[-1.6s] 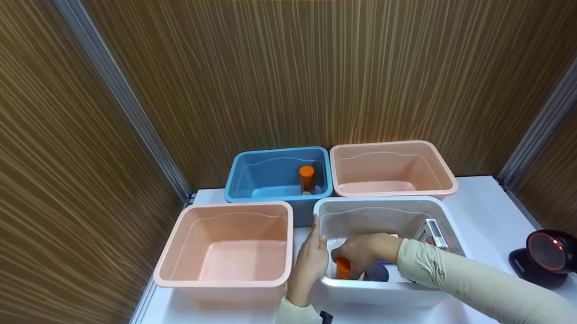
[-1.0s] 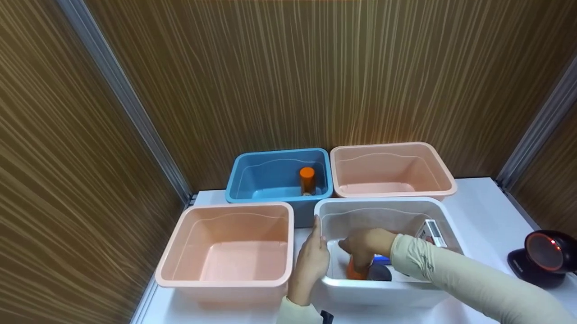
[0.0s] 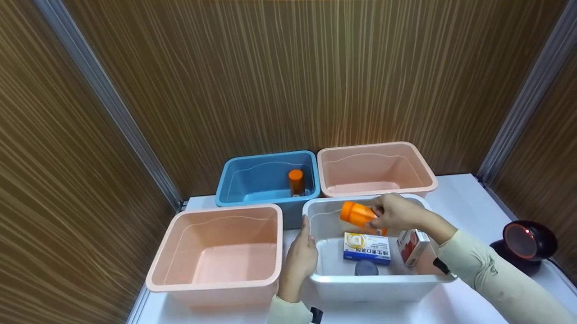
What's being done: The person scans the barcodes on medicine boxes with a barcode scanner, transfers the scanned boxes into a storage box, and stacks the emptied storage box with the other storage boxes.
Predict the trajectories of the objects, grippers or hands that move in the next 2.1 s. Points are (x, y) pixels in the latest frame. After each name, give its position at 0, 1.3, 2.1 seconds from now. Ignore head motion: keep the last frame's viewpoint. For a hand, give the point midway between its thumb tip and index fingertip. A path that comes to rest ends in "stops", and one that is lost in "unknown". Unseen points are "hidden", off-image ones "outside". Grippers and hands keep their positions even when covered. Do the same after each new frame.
orange plastic bottle: (362, 217) (386, 185) (416, 190)
right hand: (379, 221) (390, 170) (414, 173)

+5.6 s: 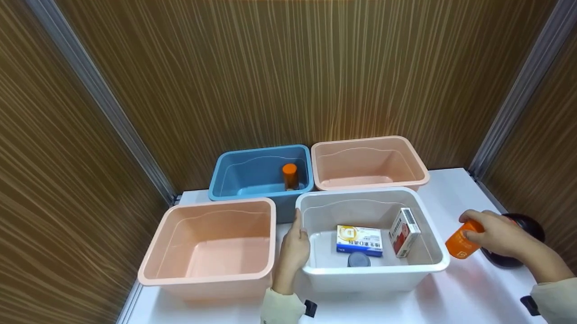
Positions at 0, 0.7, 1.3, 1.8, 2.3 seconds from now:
orange plastic bottle: (464, 239) (469, 236) (473, 229) (457, 194) (386, 170)
right hand: (465, 227) (471, 226) (476, 220) (458, 181) (386, 157)

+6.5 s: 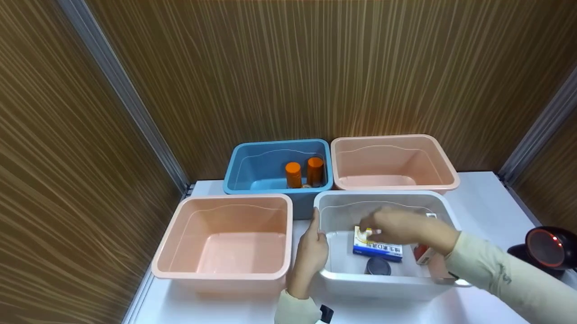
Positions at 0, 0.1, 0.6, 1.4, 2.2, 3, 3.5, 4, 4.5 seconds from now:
gray-capped bottle with white and yellow label: (378, 267) (378, 267) (378, 268) hidden (386, 217) (404, 195) (449, 191) (498, 201) (505, 235)
right hand: (366, 235) (368, 248) (369, 268) unknown

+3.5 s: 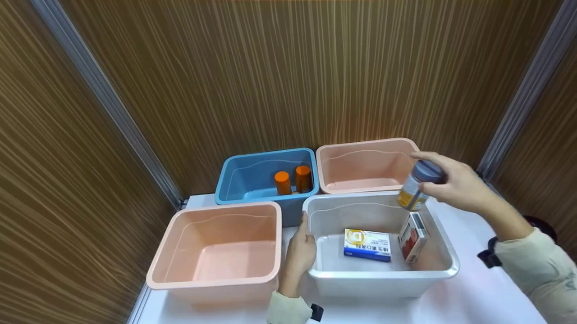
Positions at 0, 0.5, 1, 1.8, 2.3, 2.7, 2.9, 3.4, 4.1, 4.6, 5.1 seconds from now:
gray-capped bottle with white and yellow label: (419, 185) (466, 192) (478, 225) (474, 241) (473, 215) (477, 196) (475, 202) (470, 239) (468, 237) (474, 243) (473, 239)
right hand: (420, 168) (467, 184) (475, 209) (470, 228) (475, 207) (483, 191) (479, 195) (465, 224) (467, 227) (471, 230) (475, 227)

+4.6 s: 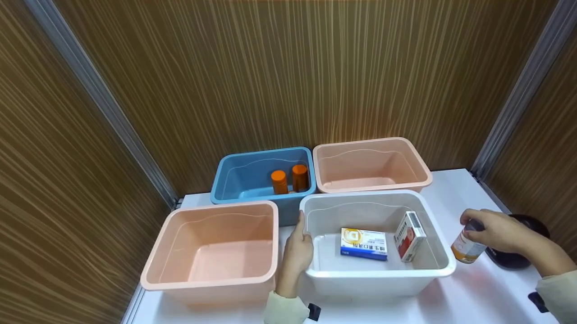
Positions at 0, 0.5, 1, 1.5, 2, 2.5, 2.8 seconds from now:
gray-capped bottle with white and yellow label: (470, 242) (469, 238) (477, 242) (478, 241) (480, 223) (428, 176) (379, 163)
right hand: (467, 229) (471, 226) (473, 229) (480, 228) (481, 208) (429, 160) (383, 149)

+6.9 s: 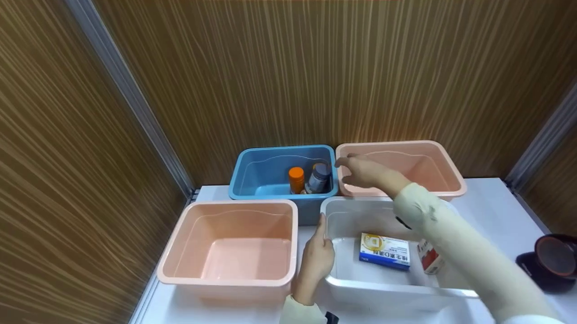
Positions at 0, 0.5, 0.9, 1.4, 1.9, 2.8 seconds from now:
white, blue and yellow vitamin D box: (385, 251) (385, 251) (385, 251) (385, 252) (370, 242) (390, 196)

